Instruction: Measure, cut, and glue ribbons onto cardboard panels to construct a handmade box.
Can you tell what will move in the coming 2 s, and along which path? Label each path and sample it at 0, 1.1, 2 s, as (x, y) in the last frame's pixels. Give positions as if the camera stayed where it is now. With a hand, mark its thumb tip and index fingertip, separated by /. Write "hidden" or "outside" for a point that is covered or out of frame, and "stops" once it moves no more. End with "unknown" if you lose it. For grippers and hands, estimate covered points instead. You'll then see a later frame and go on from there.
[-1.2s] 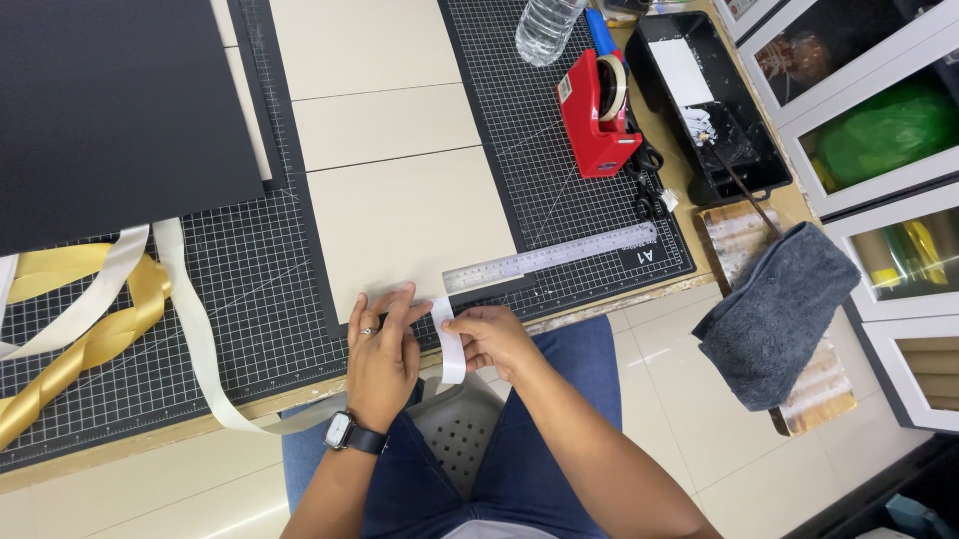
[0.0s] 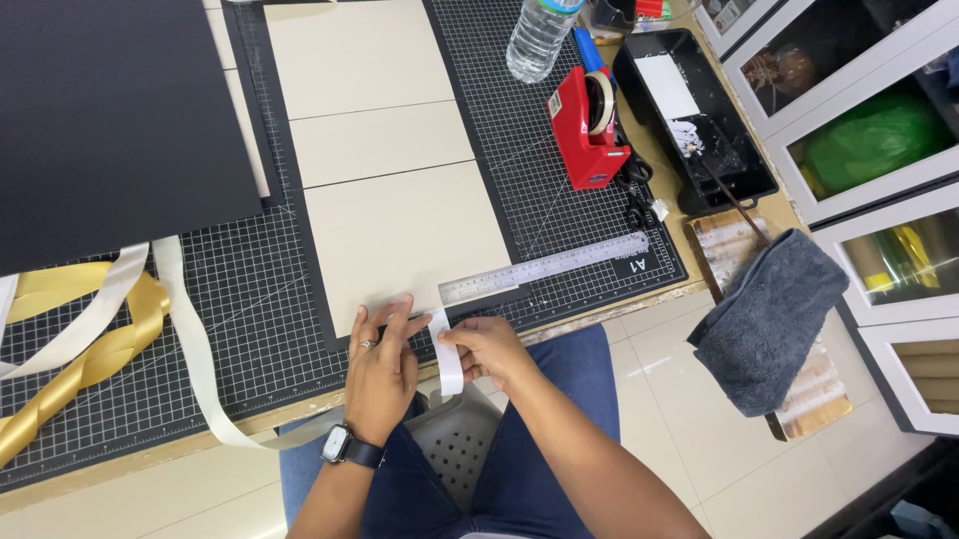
right hand: (438, 335)/(444, 344) (438, 334)/(446, 343) (470, 363)/(471, 351)

